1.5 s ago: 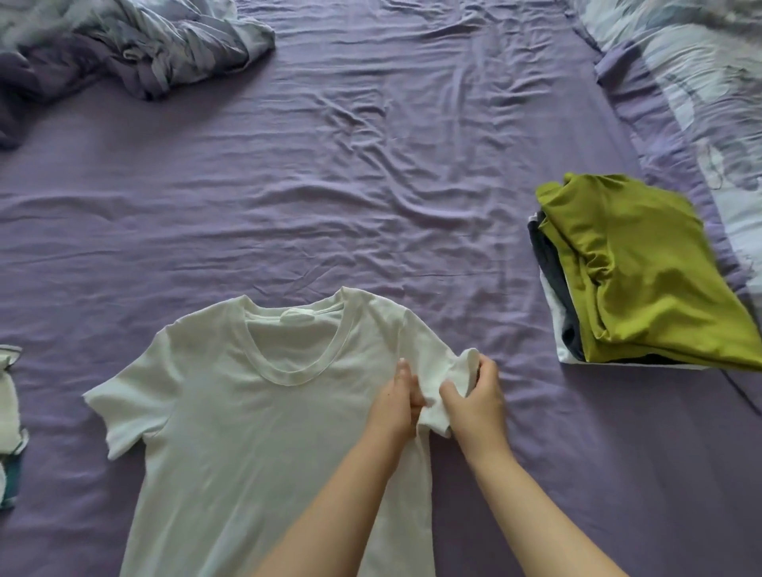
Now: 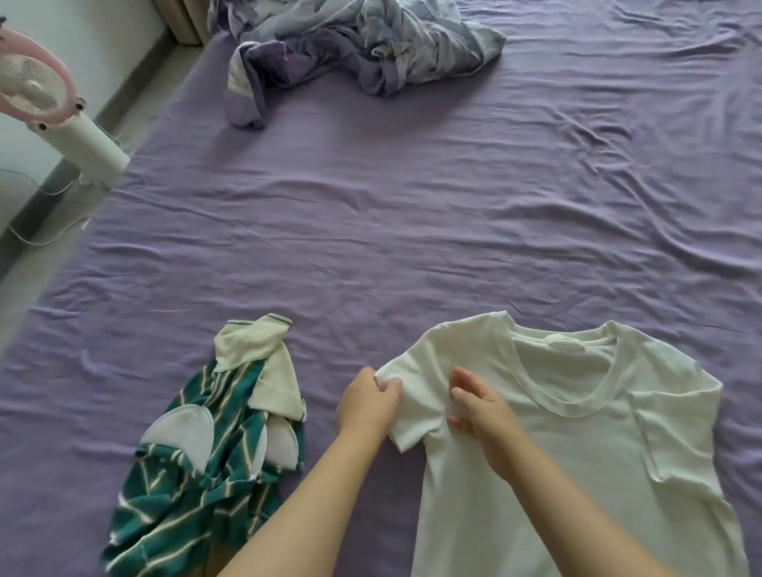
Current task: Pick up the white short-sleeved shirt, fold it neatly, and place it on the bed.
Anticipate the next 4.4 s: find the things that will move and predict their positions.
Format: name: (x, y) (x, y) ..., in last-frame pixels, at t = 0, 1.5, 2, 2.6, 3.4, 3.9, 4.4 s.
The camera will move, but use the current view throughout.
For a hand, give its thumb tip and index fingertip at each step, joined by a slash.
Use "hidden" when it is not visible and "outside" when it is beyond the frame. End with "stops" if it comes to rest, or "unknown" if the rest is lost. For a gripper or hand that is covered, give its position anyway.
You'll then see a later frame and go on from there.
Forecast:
white short-sleeved T-shirt: (571, 476) outside (621, 570) (579, 455) (552, 419) (562, 427) (575, 437)
left hand: (393, 378)/(380, 392) outside (469, 559)/(489, 573) (442, 370)/(461, 370) (621, 411)/(619, 414) (668, 384)/(641, 362) (518, 449)/(499, 422)
right hand: (451, 390)/(449, 366) outside outside (627, 383)/(617, 379) (642, 461)/(633, 429) (729, 402)/(730, 389) (668, 401)/(647, 369)

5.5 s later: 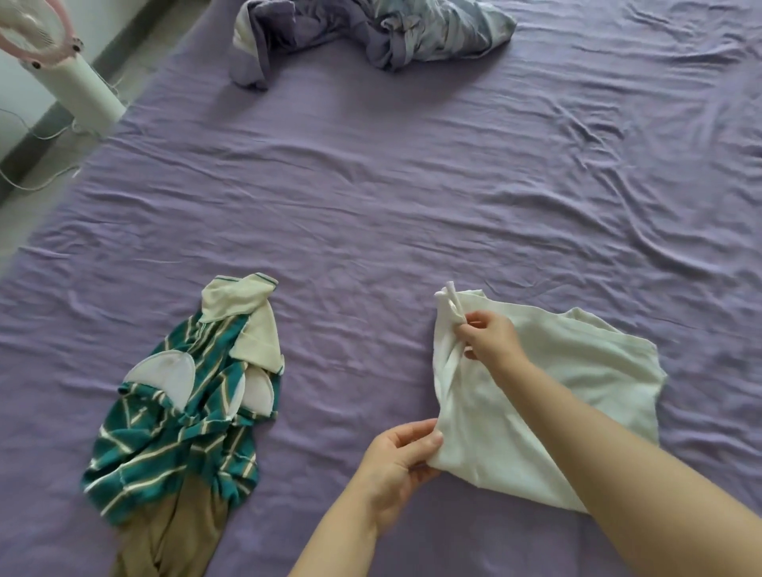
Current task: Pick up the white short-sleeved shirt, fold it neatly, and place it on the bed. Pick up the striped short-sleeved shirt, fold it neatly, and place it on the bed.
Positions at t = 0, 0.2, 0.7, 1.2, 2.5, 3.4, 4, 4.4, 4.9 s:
white short-sleeved T-shirt: (542, 399) (571, 421) (611, 417) (616, 424) outside outside stops
left hand: (442, 440)/(449, 429) (530, 470)/(528, 436) (677, 518)/(649, 463) (562, 398)/(540, 391) outside (586, 553)/(589, 538) outside outside (84, 477)/(106, 465)
right hand: (456, 327)/(453, 326) (532, 337)/(532, 331) (665, 387)/(661, 377) (628, 416)/(629, 419) outside (704, 540)/(676, 510) outside outside (188, 453)/(196, 448)

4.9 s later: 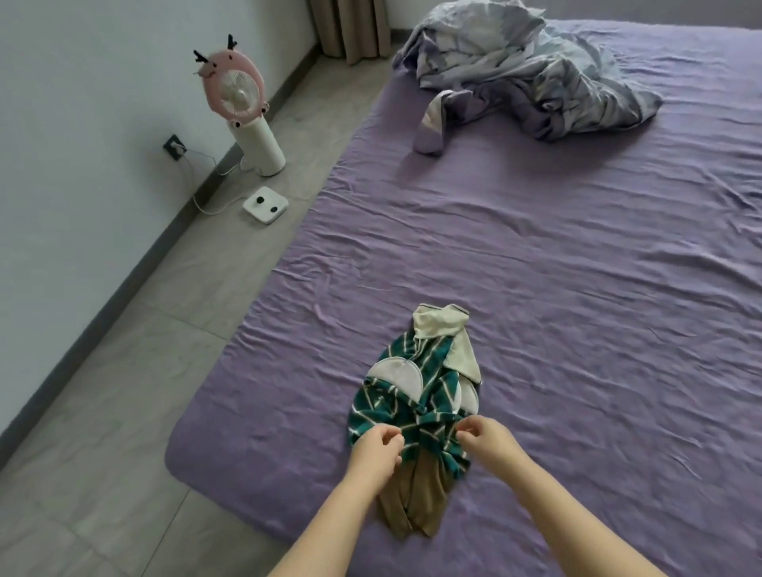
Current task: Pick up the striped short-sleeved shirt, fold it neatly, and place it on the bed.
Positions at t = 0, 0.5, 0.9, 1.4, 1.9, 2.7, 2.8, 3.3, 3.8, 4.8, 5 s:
green striped collared shirt: (417, 410) (423, 401) (424, 400) (422, 402) (421, 390) outside outside outside outside outside outside
left hand: (397, 436)/(400, 431) (424, 387)/(389, 378) (381, 354)/(366, 341) (333, 279)/(315, 241) (296, 220)/(266, 121) (443, 562)/(460, 533) (455, 532)/(485, 528) (577, 515)/(609, 520) unknown
right hand: (458, 431)/(454, 429) (437, 397)/(456, 373) (473, 362)/(475, 364) (517, 329)/(506, 315) (516, 328)/(515, 293) (573, 412)/(597, 353) (540, 497)/(539, 441) unknown

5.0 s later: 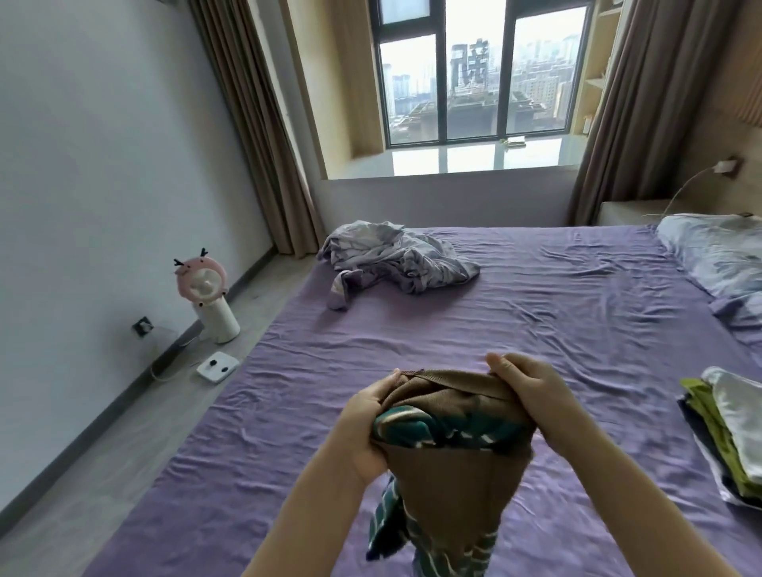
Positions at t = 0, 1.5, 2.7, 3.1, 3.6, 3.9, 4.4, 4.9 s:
green striped collared shirt: (450, 464) (393, 433) (394, 414) (396, 413) (437, 443) (404, 425) (435, 454) (457, 449)
left hand: (402, 370)/(436, 383) (375, 336)/(398, 342) (350, 319)/(378, 326) (341, 323)/(352, 332) (296, 377)/(323, 378) (367, 352)/(396, 365) (356, 359)/(356, 365) (440, 366)/(435, 372)
right hand: (483, 358)/(486, 383) (437, 382)/(432, 370) (485, 402)/(471, 400) (447, 359)/(436, 364) (503, 361)/(482, 369) (444, 381)/(437, 367) (451, 360)/(436, 370) (464, 394)/(465, 366)

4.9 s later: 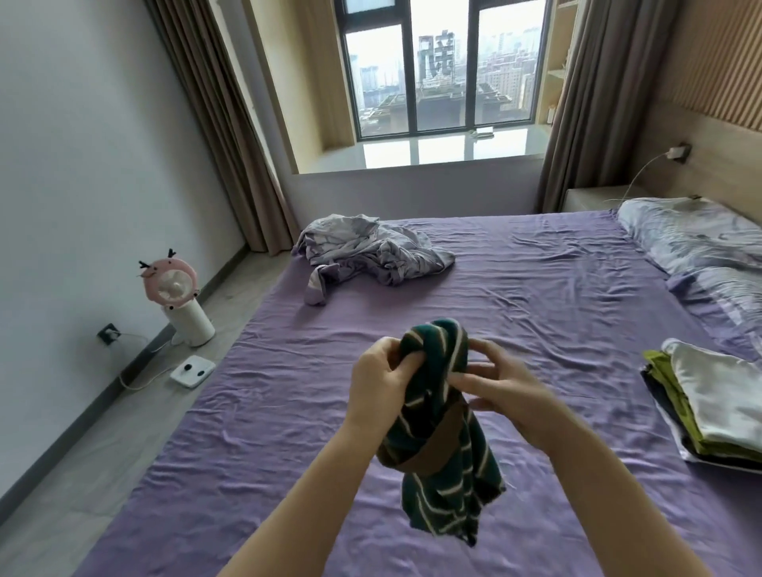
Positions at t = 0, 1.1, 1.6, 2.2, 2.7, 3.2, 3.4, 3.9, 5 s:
green striped collared shirt: (441, 428) (415, 416) (472, 431) (399, 410) (433, 406) (422, 416) (381, 412) (429, 404) (412, 410)
left hand: (420, 350)/(417, 356) (368, 337)/(361, 355) (431, 346)/(432, 357) (374, 292)/(392, 301) (420, 376)/(401, 371) (371, 316)/(383, 320) (380, 308)/(402, 324) (379, 330)/(386, 332) (343, 289)/(347, 311)
right hand: (445, 375)/(445, 348) (466, 334)/(452, 335) (446, 396)/(455, 331) (411, 376)/(408, 371) (428, 329)/(414, 329) (503, 327)/(507, 348) (438, 356)/(443, 348) (418, 284)/(417, 287) (477, 347)/(471, 331)

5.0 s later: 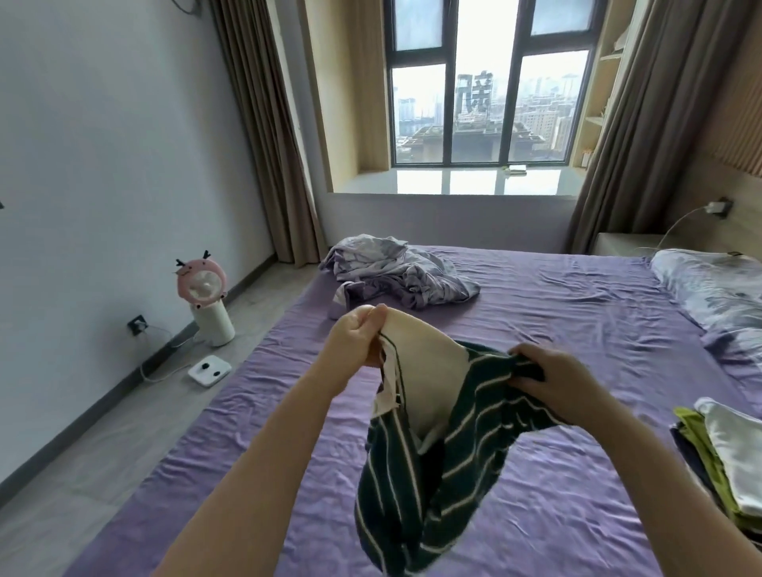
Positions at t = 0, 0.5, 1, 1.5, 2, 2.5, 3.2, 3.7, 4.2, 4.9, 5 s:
green striped collared shirt: (441, 434) (423, 425) (438, 462) (441, 451) (464, 494) (456, 506) (438, 495) (412, 510) outside (583, 545) (564, 523)
left hand: (385, 307)/(387, 328) (402, 270)/(422, 292) (451, 376)/(461, 367) (422, 342)/(419, 346) (437, 392)/(443, 406) (425, 419)/(458, 440) (393, 447)/(392, 426) (349, 421)/(341, 399) (393, 494)/(399, 484) (502, 492)/(524, 476) (502, 464)/(521, 444)
right hand: (509, 379)/(504, 363) (426, 342)/(428, 339) (455, 324)/(443, 318) (481, 373)/(483, 377) (454, 416)/(453, 406) (441, 461)/(440, 455) (500, 443)/(505, 396) (494, 441)/(507, 449) (657, 530)/(670, 511) (664, 509)/(643, 494) (639, 484)/(627, 472)

